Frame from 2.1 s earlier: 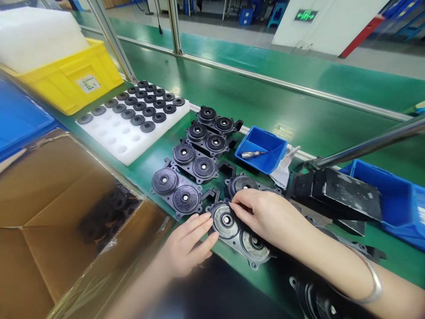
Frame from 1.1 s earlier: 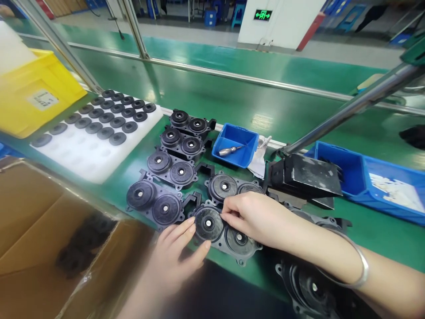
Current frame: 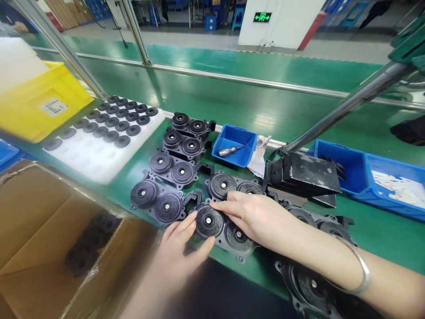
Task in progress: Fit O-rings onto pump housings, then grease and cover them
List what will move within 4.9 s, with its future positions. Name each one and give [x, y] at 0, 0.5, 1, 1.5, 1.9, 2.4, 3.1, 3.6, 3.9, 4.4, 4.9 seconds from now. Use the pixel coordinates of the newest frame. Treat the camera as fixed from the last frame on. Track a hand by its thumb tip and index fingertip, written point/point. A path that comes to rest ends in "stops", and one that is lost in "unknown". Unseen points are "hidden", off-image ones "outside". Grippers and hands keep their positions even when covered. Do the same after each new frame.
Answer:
black rubber O-ring: hidden hidden hidden [245, 296] [246, 277] [243, 267] [248, 266] [252, 280] [261, 284] [250, 276] [242, 274]
bunch of black O-rings: hidden hidden hidden [235, 304] [232, 286] [228, 277] [214, 302] [221, 311] outside [217, 318] [209, 303]
left hand: [198, 243]/[214, 240] [199, 240]/[208, 228] [190, 252]/[203, 243] [232, 286]/[246, 273] [233, 290]/[248, 269] [224, 283]/[237, 265] [230, 286]/[232, 267] [235, 280]/[245, 273] [250, 300]/[253, 296] [247, 294]/[243, 294] [227, 278]/[237, 272]
right hand: [228, 213]/[212, 208] [245, 254]/[222, 231] [239, 270]/[217, 249] [250, 306]/outside [257, 277]/[261, 290] [258, 268]/[259, 275] [262, 289]/[265, 290] [268, 299]/[270, 304] [276, 309]/outside [266, 289]/[250, 265] [257, 282]/[258, 285]

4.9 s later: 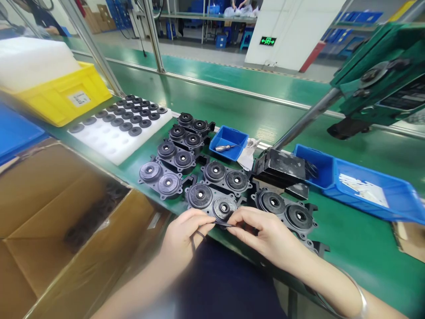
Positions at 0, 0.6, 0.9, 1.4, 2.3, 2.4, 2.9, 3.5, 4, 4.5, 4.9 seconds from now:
black rubber O-ring: [221, 223] [222, 221] [221, 220] [222, 211] [225, 209] stops
left hand: [210, 225]/[218, 221] [208, 223]/[215, 220] [207, 221]/[213, 217] [204, 224]/[208, 217] [212, 235]/[219, 222] [212, 235]/[220, 223] [214, 235]/[221, 222] [213, 235]/[222, 224] [212, 236]/[223, 226] [211, 236]/[224, 226] [212, 236]/[228, 228]
right hand: [231, 228]/[232, 232] [232, 225]/[233, 227] [230, 223]/[233, 226] [228, 202]/[230, 208] [230, 195]/[231, 201] [230, 195]/[230, 200] [227, 196]/[219, 195] [246, 205]/[234, 205] [249, 226]/[243, 229] [247, 232]/[237, 227] [254, 226]/[245, 221]

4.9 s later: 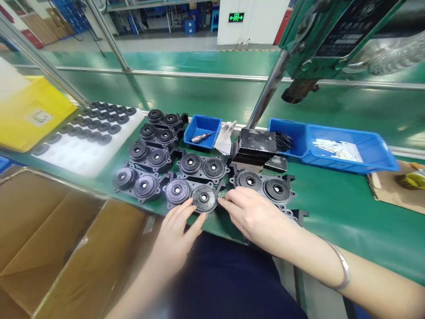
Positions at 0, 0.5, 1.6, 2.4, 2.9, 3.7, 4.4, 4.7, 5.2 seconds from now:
black rubber O-ring: hidden [216, 230] [245, 215] [246, 204] [251, 182] stops
bunch of black O-rings: hidden [207, 236] [219, 239] [205, 236] [221, 223] hidden hidden hidden hidden
left hand: [193, 227]/[206, 217] [217, 215]/[225, 205] [246, 216]/[244, 220] [239, 206]/[233, 211] [232, 194]/[240, 193] [236, 207]/[241, 194] [238, 209]/[245, 194] stops
right hand: [229, 209]/[222, 206] [228, 224]/[232, 232] [252, 219]/[254, 226] [253, 198]/[252, 201] [256, 171]/[257, 179] [256, 168]/[255, 175] [253, 174]/[253, 177] [255, 174]/[255, 177] [257, 172]/[257, 175]

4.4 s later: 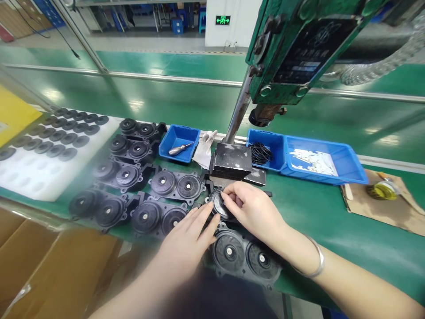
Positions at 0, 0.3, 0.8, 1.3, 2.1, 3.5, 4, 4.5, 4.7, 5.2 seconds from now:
left hand: [210, 236]/[218, 218] [210, 236]/[217, 217] [211, 234]/[217, 216] [208, 234]/[218, 216] [207, 235]/[218, 217] [192, 236]/[221, 220] [191, 235]/[222, 219] [191, 237]/[220, 220] [192, 237]/[220, 221] [197, 235]/[218, 218]
right hand: [226, 195]/[226, 199] [227, 196]/[227, 199] [231, 192]/[231, 195] [230, 186]/[229, 190] [233, 187]/[232, 193] [236, 190]/[236, 193] [241, 194]/[234, 196] [253, 216]/[241, 210] [255, 213]/[246, 213] [258, 228]/[242, 223]

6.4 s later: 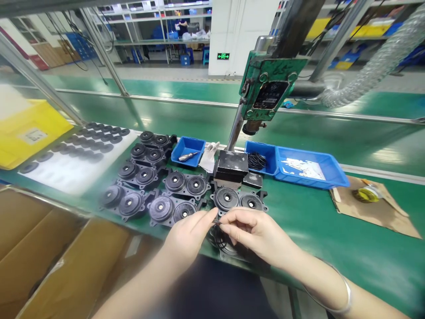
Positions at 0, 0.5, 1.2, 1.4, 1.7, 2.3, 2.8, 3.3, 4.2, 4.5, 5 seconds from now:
black rubber O-ring: [219, 232] [218, 228] [216, 220] [216, 220] [215, 220] [215, 219] [221, 218] [240, 228] [253, 205] stops
bunch of black O-rings: [214, 237] [214, 233] [191, 232] [194, 242] [198, 242] [198, 242] [203, 241] [205, 237] hidden hidden hidden
left hand: [206, 226]/[216, 210] [208, 227]/[218, 210] [209, 222]/[213, 222] [213, 222]/[215, 221] [213, 218]/[212, 224] [212, 216]/[215, 224] [218, 218]/[217, 221] [228, 217]/[224, 223] [246, 221]/[249, 213] stops
right hand: [221, 225]/[220, 232] [218, 233]/[225, 235] [218, 225]/[220, 226] [216, 226]/[219, 228] [217, 224]/[217, 229] [218, 221]/[222, 231] [225, 225]/[225, 228] [248, 206]/[240, 212] [252, 199]/[254, 199] [253, 199]/[252, 196] [263, 197]/[262, 199]

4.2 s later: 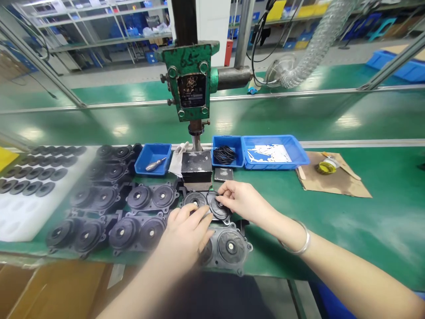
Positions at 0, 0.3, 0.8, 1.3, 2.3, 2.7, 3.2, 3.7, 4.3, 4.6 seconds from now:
bunch of black O-rings: hidden hidden hidden hidden hidden hidden hidden hidden [185, 247] [179, 240]
left hand: [210, 227]/[214, 215] [212, 226]/[215, 215] [212, 225]/[216, 214] [213, 224]/[217, 215] [212, 230]/[218, 217] [214, 231]/[219, 217] [216, 233]/[220, 217] [218, 236]/[221, 220] [185, 227]/[195, 215] [175, 240]/[181, 233]
right hand: [219, 198]/[220, 199] [219, 199]/[218, 196] [230, 194]/[229, 196] [226, 191]/[228, 195] [236, 201]/[231, 198] [236, 203]/[226, 194] [246, 218]/[233, 212] [245, 227]/[229, 219] [186, 256]/[193, 262] [186, 241]/[189, 248]

